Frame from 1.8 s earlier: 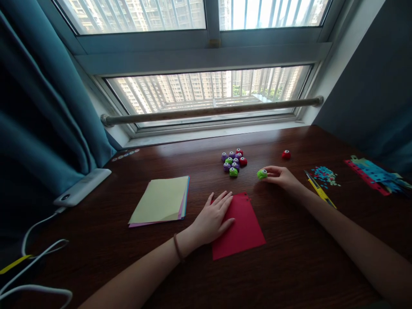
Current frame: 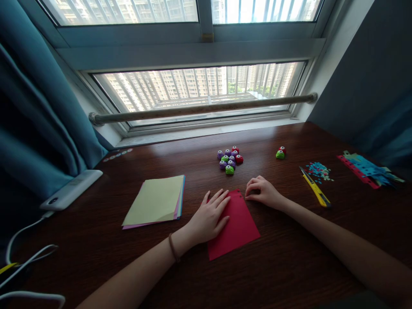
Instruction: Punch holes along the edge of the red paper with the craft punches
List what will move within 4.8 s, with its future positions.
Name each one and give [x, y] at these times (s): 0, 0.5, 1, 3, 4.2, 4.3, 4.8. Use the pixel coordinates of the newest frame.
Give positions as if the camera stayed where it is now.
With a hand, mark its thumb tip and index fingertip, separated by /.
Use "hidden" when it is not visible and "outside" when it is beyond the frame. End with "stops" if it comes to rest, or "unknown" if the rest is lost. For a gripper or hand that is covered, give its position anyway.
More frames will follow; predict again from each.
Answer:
right hand: [246, 198]/[246, 197] [247, 191]/[249, 192] [266, 165]/[267, 165] [335, 141]/[338, 138] [337, 142]/[343, 137] stops

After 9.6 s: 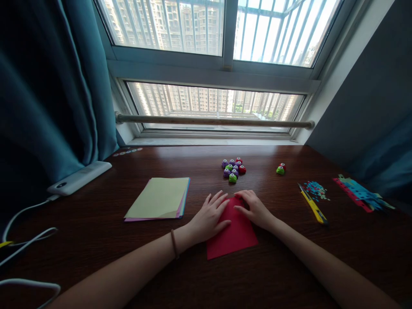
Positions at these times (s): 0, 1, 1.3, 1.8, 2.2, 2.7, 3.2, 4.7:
red paper sheet: [231, 226] [230, 209] [227, 202] [215, 191] [215, 194] [217, 196] [214, 200] [218, 201]
green one-eyed craft punch: [232, 179] [232, 179] [232, 179] [232, 179] [232, 176] [238, 183] [246, 185] [245, 188]
left hand: [229, 222]/[232, 202] [224, 201]/[226, 199] [223, 199]/[223, 204] [210, 188]/[211, 187] [209, 189]/[209, 192] [211, 192]/[210, 195] [212, 193]/[210, 198] [213, 200]/[213, 204]
right hand: [236, 206]/[234, 196] [251, 191]/[250, 187] [253, 189]/[252, 186] [246, 195]/[243, 191] [234, 185]/[228, 175] [238, 185]/[237, 181] [246, 188]/[249, 183] [242, 193]/[247, 186]

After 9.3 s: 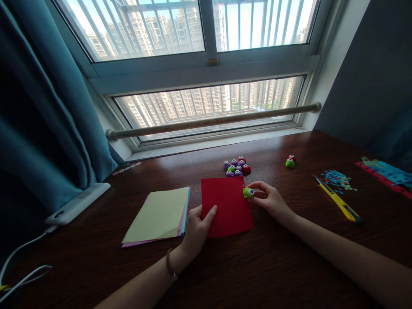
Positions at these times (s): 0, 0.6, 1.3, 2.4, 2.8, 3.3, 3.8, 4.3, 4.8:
red paper sheet: [226, 206] [227, 206] [228, 207] [230, 209] [231, 210] [232, 211] [237, 221] [239, 226] [240, 227]
green one-eyed craft punch: [248, 193] [248, 193] [248, 192] [248, 193] [249, 193] [249, 192] [250, 197] [251, 203] [252, 203]
left hand: [217, 206]/[219, 209] [218, 206]/[220, 209] [219, 207]/[220, 213] [224, 208]/[223, 215] [224, 210]/[225, 215] [225, 210]/[225, 216] [224, 212]/[215, 191] [232, 227]/[236, 207] [232, 226]/[237, 206]
right hand: [248, 199]/[249, 189] [248, 199]/[249, 189] [248, 198]/[250, 188] [248, 199]/[246, 189] [249, 199]/[247, 188] [249, 199]/[247, 187] [250, 204]/[246, 194] [255, 210]/[248, 198] [256, 208]/[252, 201]

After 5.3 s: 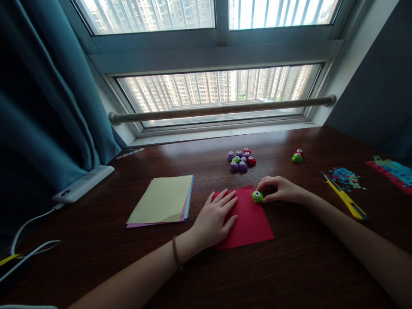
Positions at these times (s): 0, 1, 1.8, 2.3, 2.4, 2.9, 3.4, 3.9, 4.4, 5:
left hand: [235, 218]/[242, 199] [237, 213]/[243, 192] [292, 161]/[293, 160] [287, 157]/[291, 163] [287, 157]/[291, 163] [284, 155]/[292, 164] [282, 154]/[292, 164] [281, 154]/[291, 164] [277, 152]/[290, 165] [275, 153]/[288, 167]
right hand: [263, 202]/[258, 194] [252, 186]/[255, 174] [255, 191]/[248, 178] stops

